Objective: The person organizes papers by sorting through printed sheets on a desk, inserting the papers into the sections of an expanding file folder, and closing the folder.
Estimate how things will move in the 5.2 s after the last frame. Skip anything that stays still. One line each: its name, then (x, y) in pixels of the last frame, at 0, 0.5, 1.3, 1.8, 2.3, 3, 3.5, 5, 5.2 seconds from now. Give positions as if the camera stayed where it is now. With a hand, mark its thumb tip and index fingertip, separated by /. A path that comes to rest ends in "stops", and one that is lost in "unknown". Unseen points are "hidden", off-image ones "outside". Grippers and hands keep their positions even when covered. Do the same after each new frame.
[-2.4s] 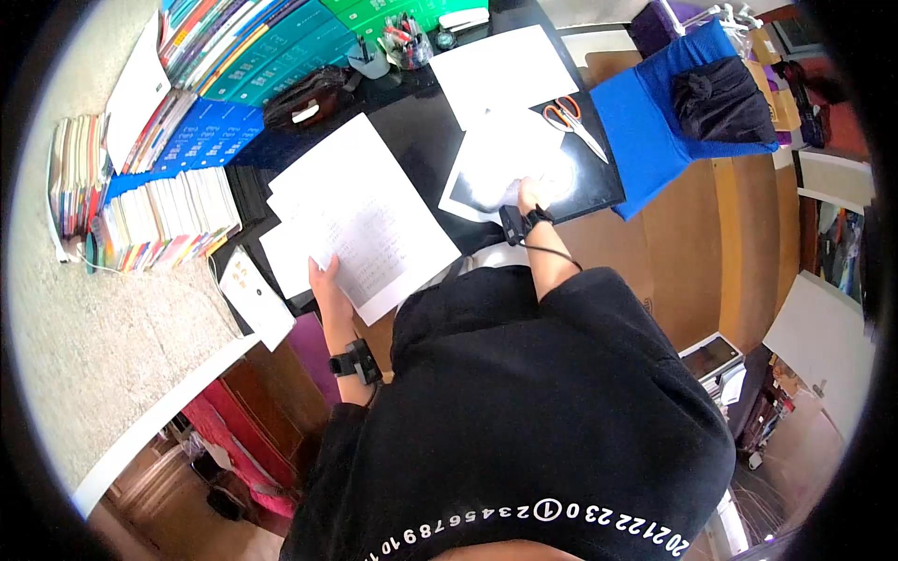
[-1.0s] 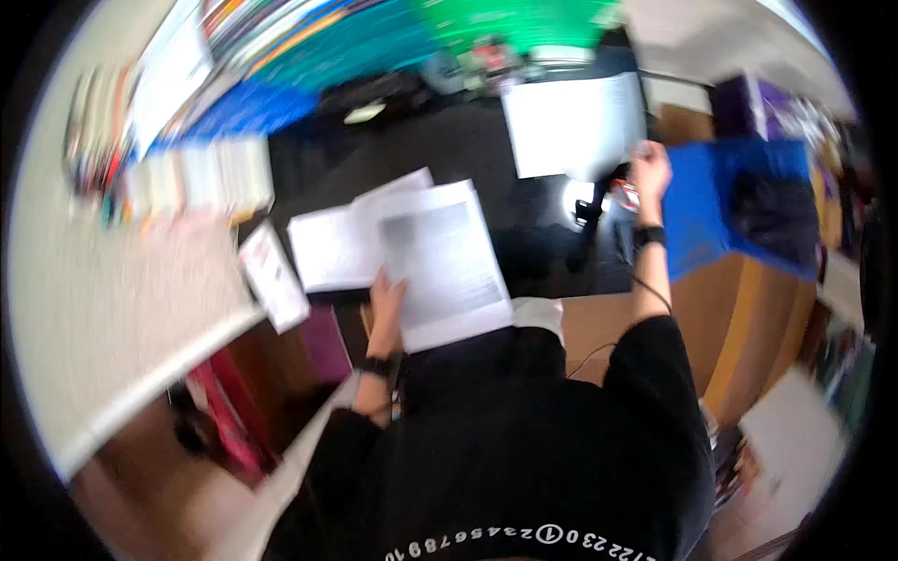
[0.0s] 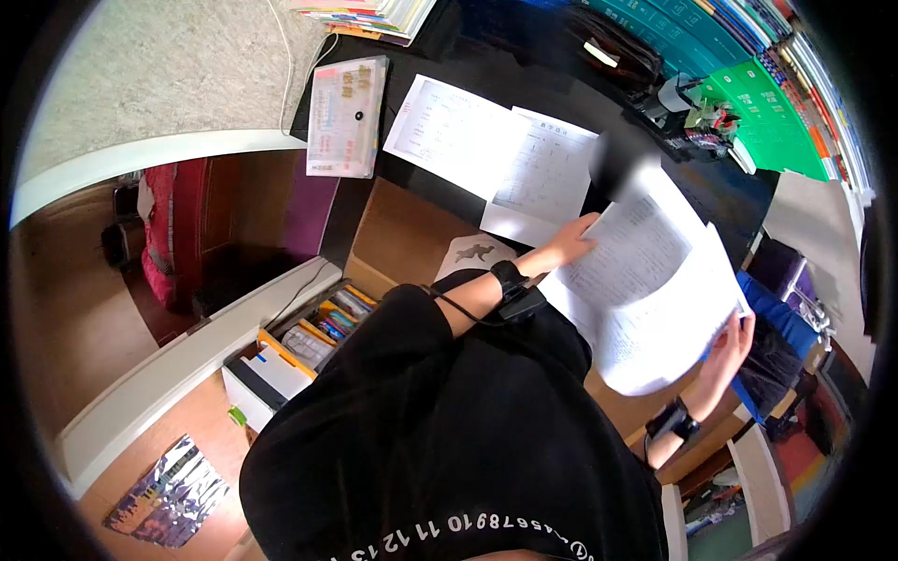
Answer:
stack of printed sheets: (624, 252) (607, 269) (613, 266) (596, 221) (586, 199) (518, 185) (526, 181) (577, 227) (570, 223)
white printed sheet: (673, 323) (615, 284) hidden hidden hidden hidden hidden hidden hidden
white sheet with handwritten notes: (452, 135) (452, 135) (452, 135) (449, 131) (445, 131) (497, 182) hidden hidden hidden
white worksheet: (544, 175) (544, 175) (544, 175) (544, 175) (544, 175) (541, 120) hidden hidden hidden
left hand: (596, 243)/(608, 220) (584, 234)/(594, 225) (582, 243)/(588, 231) (498, 183)/(486, 176) (432, 157)/(415, 168) (462, 164)/(463, 152) (494, 170)/(471, 151) (538, 229)/(545, 208) (537, 230)/(545, 212)
right hand: (738, 313)/(736, 304) (677, 293)/(670, 280) (653, 287)/(653, 274) (624, 235)/(630, 228) (610, 204)/(615, 198) (566, 192)/(577, 188) (557, 199)/(575, 195) (610, 256)/(611, 247) (609, 254)/(610, 243)

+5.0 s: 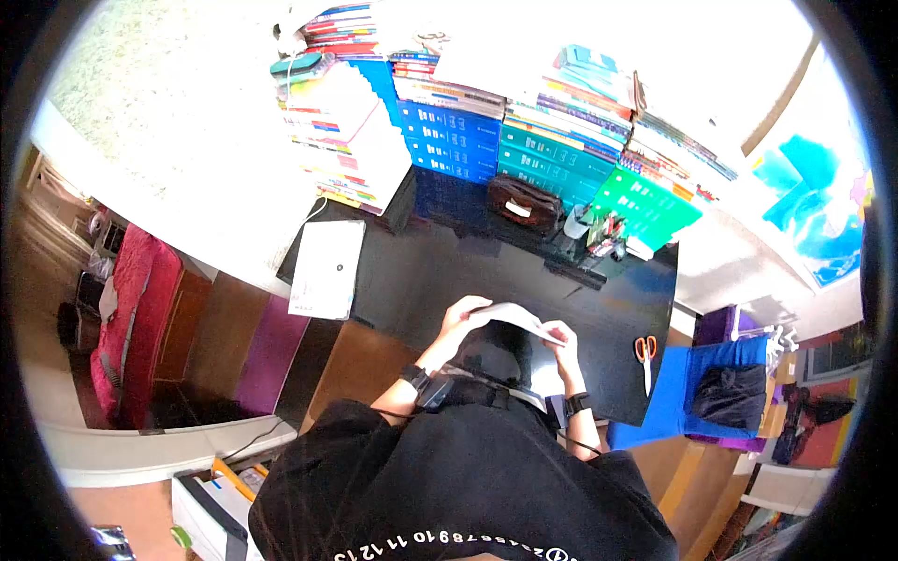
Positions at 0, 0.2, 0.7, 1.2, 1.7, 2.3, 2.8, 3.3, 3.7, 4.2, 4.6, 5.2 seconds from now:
stack of printed sheets: (514, 318) (508, 318) (524, 332) (525, 336) (497, 310) (426, 283) (411, 289) (424, 282) (430, 258) (437, 262) (488, 278) (479, 304)
left hand: (486, 320)/(488, 305) (485, 324)/(489, 312) (498, 335)/(500, 325) (503, 341)/(504, 337) (476, 321)/(480, 317) (396, 279)/(403, 271) (392, 283)/(400, 281) (398, 282)/(401, 280) (400, 269)/(406, 267) (402, 251)/(406, 253) (316, 107)/(317, 104) (359, 283)/(330, 266)
right hand: (544, 339)/(543, 330) (543, 338)/(542, 329) (548, 336)/(549, 332) (547, 340)/(544, 337) (521, 334)/(523, 327) (446, 299)/(447, 291) (439, 302)/(438, 297) (426, 296)/(432, 289) (450, 298)/(454, 294) (460, 307)/(462, 303) (490, 313)/(492, 315) (480, 334)/(485, 338)

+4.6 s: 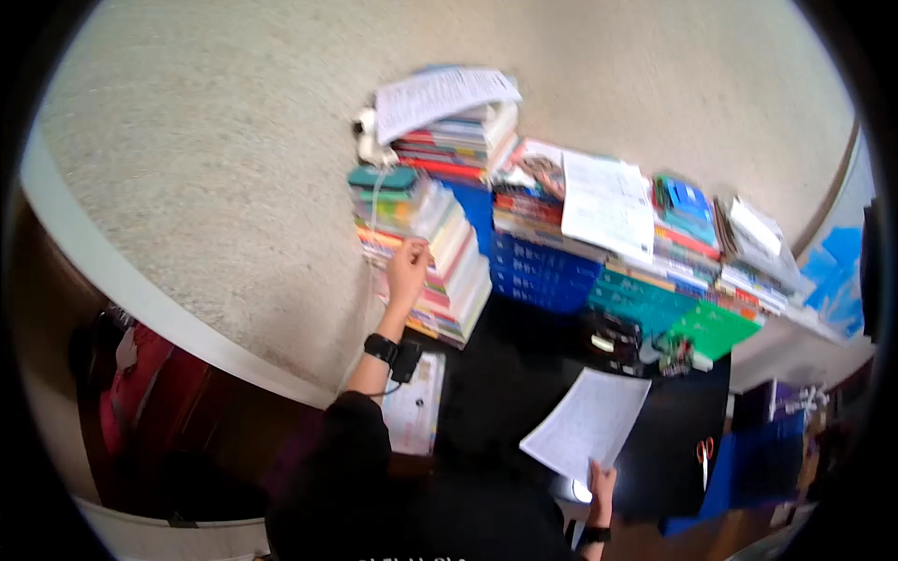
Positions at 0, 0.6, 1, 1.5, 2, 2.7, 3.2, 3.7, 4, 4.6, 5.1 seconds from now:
stack of printed sheets: (589, 425) (579, 447) (576, 423) (584, 446) (596, 426) (603, 442) (600, 446) (616, 451) (643, 458) (653, 446) (601, 450)
translucent expanding file folder: (415, 407) (402, 393) (400, 396) (426, 392) (505, 422) (556, 430) (551, 431) (548, 429) (556, 430) (556, 428) (540, 430)
left hand: (426, 251)/(426, 247) (442, 419)/(409, 401) (427, 412)/(420, 406) (431, 405)/(428, 402) (488, 434)/(485, 409) (550, 443)/(557, 424) (552, 441)/(549, 415) (540, 433)/(543, 410) (541, 439)/(552, 408) (544, 436)/(553, 407) (511, 424)/(518, 395)
right hand: (593, 457)/(592, 457) (584, 477)/(585, 477) (586, 457)/(588, 454) (590, 478)/(591, 475) (600, 468)/(604, 463) (608, 474)/(610, 470) (609, 478)/(607, 474) (617, 484)/(617, 483) (627, 501)/(630, 498) (626, 485)/(630, 484) (589, 478)/(587, 471)

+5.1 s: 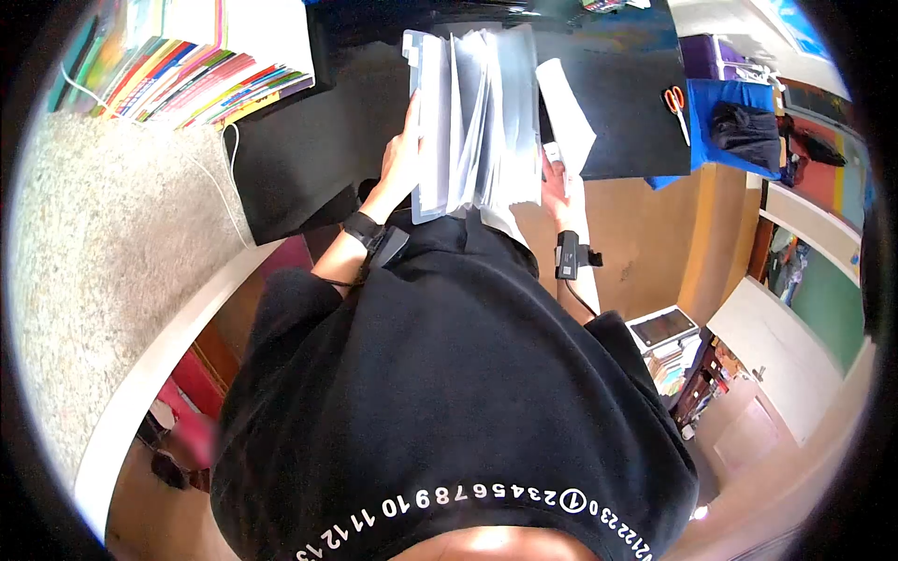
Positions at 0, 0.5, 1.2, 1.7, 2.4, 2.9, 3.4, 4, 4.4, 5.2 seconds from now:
stack of printed sheets: (567, 119) (637, 132) (633, 93) (651, 114) (638, 106) (645, 104) (652, 105) (632, 94) (527, 132) (507, 121)
left hand: (430, 136)/(414, 95) (413, 142)/(403, 98) (467, 136)/(442, 89) (467, 133)/(460, 115) (476, 118)/(458, 86) (487, 121)/(467, 80) (510, 130)/(464, 85) (487, 132)/(473, 88) (483, 134)/(464, 90) (481, 136)/(466, 91)
right hand: (570, 160)/(563, 151) (628, 179)/(627, 174) (616, 153)/(607, 153) (638, 167)/(630, 164) (626, 165)/(621, 158) (629, 166)/(625, 157) (631, 170)/(628, 162) (608, 168)/(612, 160) (563, 188)/(563, 178) (516, 133)/(525, 107)

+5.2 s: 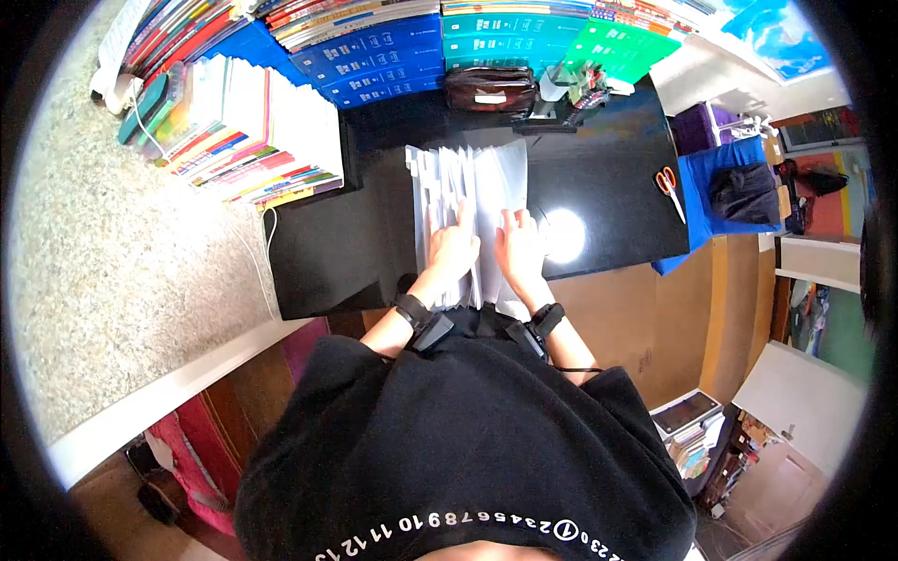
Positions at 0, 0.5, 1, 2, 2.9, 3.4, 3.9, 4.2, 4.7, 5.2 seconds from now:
translucent expanding file folder: (467, 217) (468, 223) (456, 219) (485, 215) (479, 216) (484, 214) (487, 213) (482, 214) (495, 211) (496, 212)
white sheet with printed headings: hidden outside outside outside outside (608, 190) (584, 263) (580, 271) (575, 252) (590, 269)
left hand: (473, 238)/(460, 199) (469, 239)/(455, 200) (466, 230)/(450, 204) (485, 224)/(485, 196) (475, 219)/(472, 192) (482, 226)/(476, 195) (478, 227)/(479, 191) (470, 227)/(464, 181) (494, 221)/(484, 203) (492, 226)/(486, 209)
right hand: (502, 234)/(509, 211) (513, 237)/(517, 231) (479, 252)/(480, 246) outside outside (618, 235)/(618, 240) (628, 255)/(632, 250) (605, 250)/(637, 251) (578, 254)/(613, 274) (605, 259)/(610, 263)

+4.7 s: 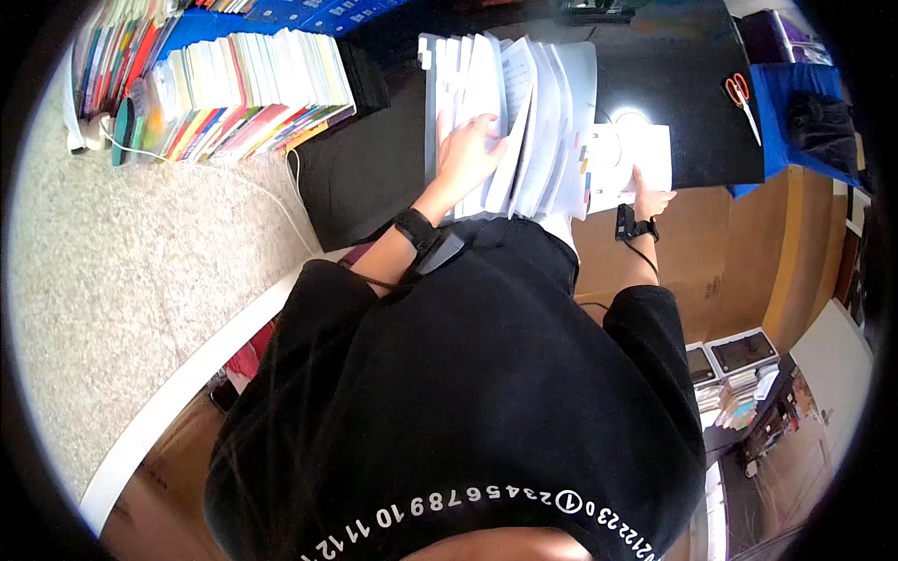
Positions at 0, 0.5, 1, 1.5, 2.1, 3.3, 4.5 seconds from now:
translucent expanding file folder: (509, 126) (511, 126) (501, 124) (497, 126) (496, 122) (488, 131) (473, 90)
white sheet with printed headings: (629, 165) (647, 187) (625, 157) (625, 167) (631, 163) (639, 200) (476, 165)
left hand: (507, 139)/(495, 117) (507, 145)/(499, 124) (488, 137)/(476, 101) (482, 133)/(463, 94) (505, 159)/(482, 133) (507, 159)/(470, 128) (483, 169)/(468, 134)
right hand: (633, 168)/(676, 195) (665, 177)/(672, 182) (652, 149)/(659, 161) (639, 165)/(646, 164) (656, 180)/(665, 174) (705, 210)/(701, 192) (522, 167)/(527, 146)

